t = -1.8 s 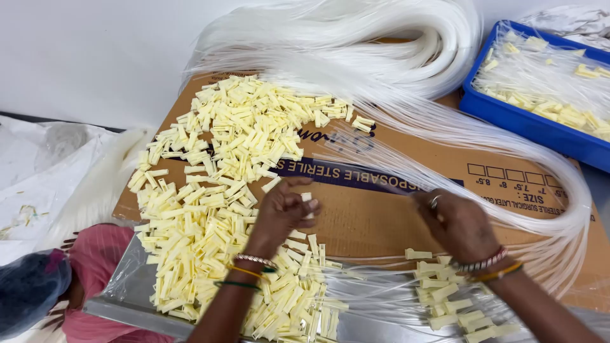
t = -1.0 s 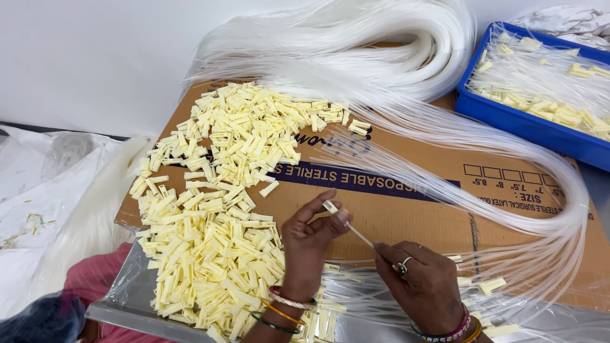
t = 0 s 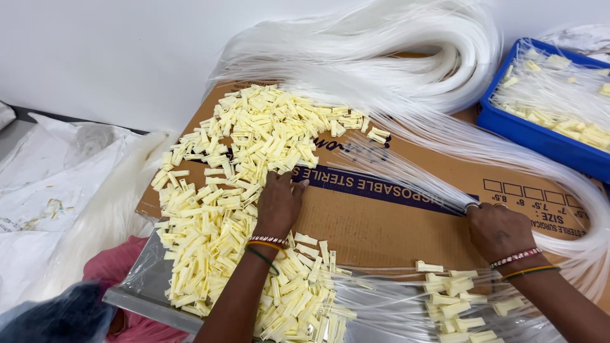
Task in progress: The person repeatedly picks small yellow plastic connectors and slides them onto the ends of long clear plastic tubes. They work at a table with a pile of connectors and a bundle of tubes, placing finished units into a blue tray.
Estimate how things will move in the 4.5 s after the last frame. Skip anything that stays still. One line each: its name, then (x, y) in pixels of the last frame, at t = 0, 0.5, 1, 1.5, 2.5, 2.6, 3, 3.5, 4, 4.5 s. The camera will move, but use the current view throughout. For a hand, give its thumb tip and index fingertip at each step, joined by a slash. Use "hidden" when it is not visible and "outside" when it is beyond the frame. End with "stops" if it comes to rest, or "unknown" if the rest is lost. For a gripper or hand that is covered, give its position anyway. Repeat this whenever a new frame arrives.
yellow plastic connector: (305, 200) (312, 204) (326, 213) (337, 219) (348, 222) (349, 223) (362, 237) (388, 252) hidden hidden
long clear plastic tube: (471, 209) (391, 241) (379, 245) (389, 261) (382, 253) (378, 258) (379, 253) (400, 259) hidden hidden
long clear plastic tube: hidden hidden hidden hidden hidden hidden hidden hidden (473, 225) (417, 214)
left hand: (303, 183)/(291, 178) (315, 211)/(312, 199) (332, 217)/(325, 209) (336, 215)/(338, 204) (348, 219)/(348, 206) (347, 220)/(348, 207) (365, 238)/(358, 218) (382, 245)/(390, 232) (292, 183)/(277, 182) (328, 208)/(333, 195)
right hand: (480, 223)/(479, 225) (393, 244)/(389, 235) (379, 248)/(380, 243) (388, 266)/(388, 261) (382, 259)/(384, 252) (380, 262)/(382, 254) (381, 253)/(375, 255) (390, 267)/(382, 237) (479, 238)/(480, 238) (419, 229)/(417, 217)

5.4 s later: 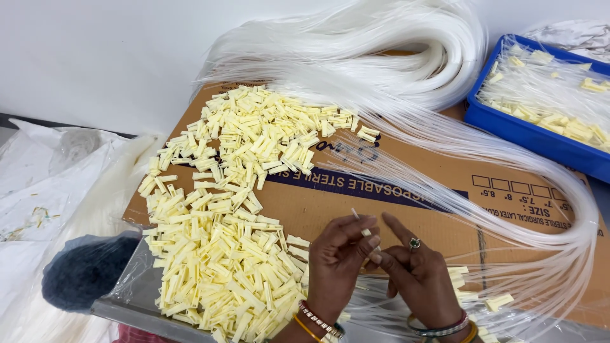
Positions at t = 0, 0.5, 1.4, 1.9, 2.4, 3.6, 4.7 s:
yellow plastic connector: (371, 241) (420, 268) hidden hidden hidden hidden hidden
yellow plastic connector: hidden hidden (307, 186) (331, 217) (327, 212) (369, 239) hidden
long clear plastic tube: hidden (454, 216) (380, 222) (347, 233) (381, 255) (381, 252) hidden
left hand: (373, 241)/(371, 223) (288, 170)/(296, 166) (298, 194)/(304, 167) (337, 229)/(338, 200) (336, 218)/(330, 194) (360, 229)/(370, 214) (338, 209)/(336, 204)
right hand: (381, 257)/(389, 220) (461, 226)/(463, 229) (381, 226)/(379, 218) (351, 238)/(348, 227) (381, 262)/(380, 257) (380, 255)/(383, 232) (450, 226)/(452, 229)

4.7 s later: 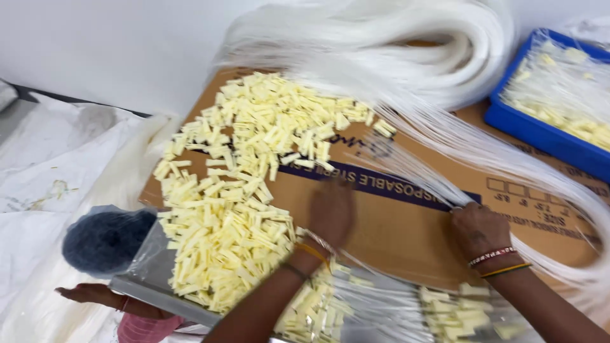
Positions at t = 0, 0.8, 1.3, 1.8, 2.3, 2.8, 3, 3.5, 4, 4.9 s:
yellow plastic connector: hidden (328, 187) (339, 191) (376, 221) hidden hidden hidden hidden hidden hidden
long clear plastic tube: (457, 209) (364, 215) (383, 238) (386, 232) hidden hidden hidden hidden hidden hidden
yellow plastic connector: hidden hidden hidden hidden (330, 153) (333, 184) (335, 185) (343, 187) (360, 198) hidden
long clear plastic tube: hidden hidden hidden hidden (453, 205) (397, 199) (375, 222) (377, 222) (389, 230) hidden
left hand: (348, 196)/(346, 191) (334, 190)/(336, 167) (339, 193)/(339, 175) (368, 212)/(376, 201) (337, 159)/(323, 148) (334, 192)/(334, 166) (334, 188)/(336, 169) (351, 195)/(344, 170) (364, 202)/(357, 178) (308, 152)/(309, 152)
right hand: (464, 220)/(466, 223) (367, 224)/(364, 209) (383, 241)/(381, 235) (385, 239)/(388, 213) (462, 219)/(461, 220) (398, 210)/(394, 197) (375, 229)/(375, 222) (380, 226)/(381, 220) (380, 225)/(367, 215) (456, 220)/(455, 221)

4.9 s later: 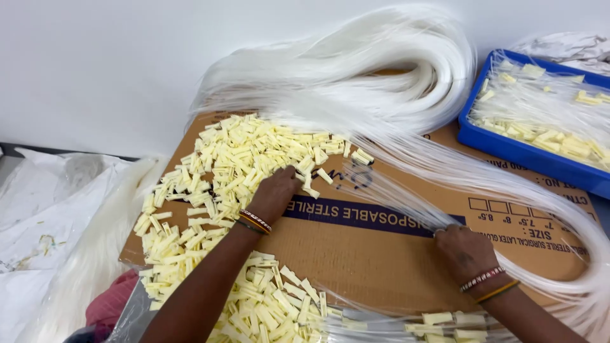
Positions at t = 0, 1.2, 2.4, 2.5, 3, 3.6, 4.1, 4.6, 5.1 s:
yellow plastic connector: hidden (327, 222) (430, 302) (430, 302) (430, 302) hidden hidden hidden hidden
long clear plastic tube: (438, 232) (375, 272) hidden hidden hidden hidden hidden hidden hidden
yellow plastic connector: hidden hidden (289, 219) (289, 217) (306, 223) (320, 227) (370, 263) (400, 289) (400, 289)
long clear plastic tube: hidden hidden (442, 231) (442, 229) (405, 227) (370, 271) (383, 274) hidden hidden
long clear plastic tube: hidden hidden hidden hidden hidden hidden hidden (444, 233) (386, 219)
left hand: (292, 190)/(293, 189) (325, 227)/(324, 207) (288, 216)/(292, 213) (284, 217)/(294, 204) (308, 221)/(307, 206) (320, 227)/(320, 210) (358, 252)/(362, 240) (295, 186)/(301, 180) (323, 220)/(323, 201)
right hand: (448, 243)/(447, 244) (375, 277)/(372, 270) (453, 244)/(453, 245) (454, 242)/(454, 242) (409, 241)/(401, 227) (369, 275)/(367, 267) (382, 274)/(374, 267) (454, 246)/(456, 246) (387, 228)/(386, 221)

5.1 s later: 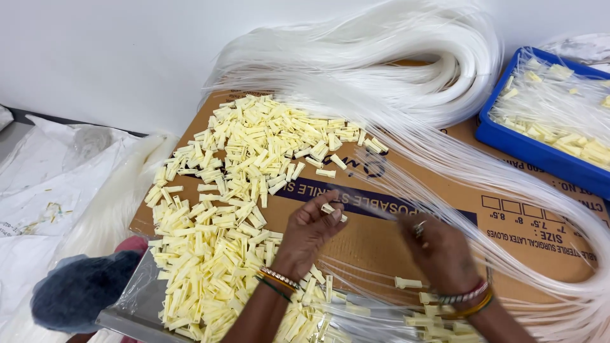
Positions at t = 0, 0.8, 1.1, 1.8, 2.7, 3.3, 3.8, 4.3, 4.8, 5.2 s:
yellow plastic connector: (334, 212) (316, 208) (347, 227) hidden hidden hidden hidden hidden hidden hidden
long clear plastic tube: (400, 219) (373, 231) (380, 255) hidden hidden hidden hidden hidden hidden hidden
yellow plastic connector: (326, 172) (326, 172) (326, 172) (326, 172) (325, 214) (418, 294) hidden hidden hidden hidden
long clear plastic tube: hidden hidden hidden hidden (375, 258) (437, 299) hidden hidden hidden hidden
yellow plastic connector: hidden hidden hidden hidden hidden hidden hidden (335, 198) (340, 215) (350, 233)
long clear plastic tube: hidden hidden hidden hidden hidden hidden (448, 221) (380, 234) (390, 264) (385, 265)
left hand: (337, 215)/(338, 196) (324, 212)/(318, 190) (350, 228)/(348, 206) (321, 206)/(328, 194) (319, 212)/(324, 200) (340, 214)/(340, 208) (317, 180)/(315, 175) (334, 214)/(335, 197) (337, 214)/(337, 199) (356, 236)/(350, 218)
right hand: (401, 228)/(400, 221) (376, 235)/(377, 230) (379, 264)/(382, 258) (442, 274)/(431, 235) (377, 264)/(376, 258) (436, 308)/(431, 290) (456, 230)/(457, 233) (381, 241)/(381, 232) (391, 269)/(391, 264) (388, 264)/(384, 271)

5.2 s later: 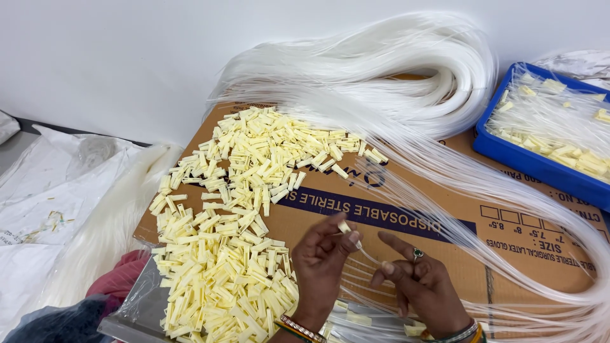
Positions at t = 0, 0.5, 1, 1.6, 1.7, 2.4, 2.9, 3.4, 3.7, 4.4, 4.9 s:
yellow plastic connector: (350, 234) (382, 261) hidden hidden hidden hidden hidden hidden hidden hidden hidden
long clear plastic tube: (384, 267) (396, 270) hidden hidden hidden hidden hidden hidden hidden hidden hidden
yellow plastic connector: hidden hidden hidden hidden (331, 187) (326, 211) (339, 216) (351, 238) (383, 256) hidden hidden
long clear plastic tube: hidden hidden (448, 234) (388, 235) (378, 239) (371, 245) (386, 259) (391, 262) (393, 265) hidden hidden
yellow plastic connector: hidden hidden hidden hidden hidden hidden hidden hidden hidden (308, 193) (323, 219)
long clear plastic tube: hidden hidden hidden hidden hidden hidden hidden hidden hidden (429, 223) (367, 255)
left hand: (356, 237)/(349, 219) (362, 242)/(359, 232) (305, 180)/(304, 176) (322, 188)/(323, 175) (324, 188)/(332, 178) (328, 216)/(323, 207) (337, 215)/(338, 201) (356, 246)/(352, 225) (373, 255)/(379, 241) (303, 195)/(307, 184) (319, 221)/(322, 206)
right hand: (387, 266)/(383, 273) (400, 274)/(395, 262) (459, 248)/(460, 249) (389, 240)/(389, 233) (379, 247)/(379, 237) (368, 247)/(369, 243) (388, 264)/(388, 259) (394, 257)/(377, 254) (394, 265)/(382, 250) (437, 233)/(439, 235) (370, 262)/(367, 252)

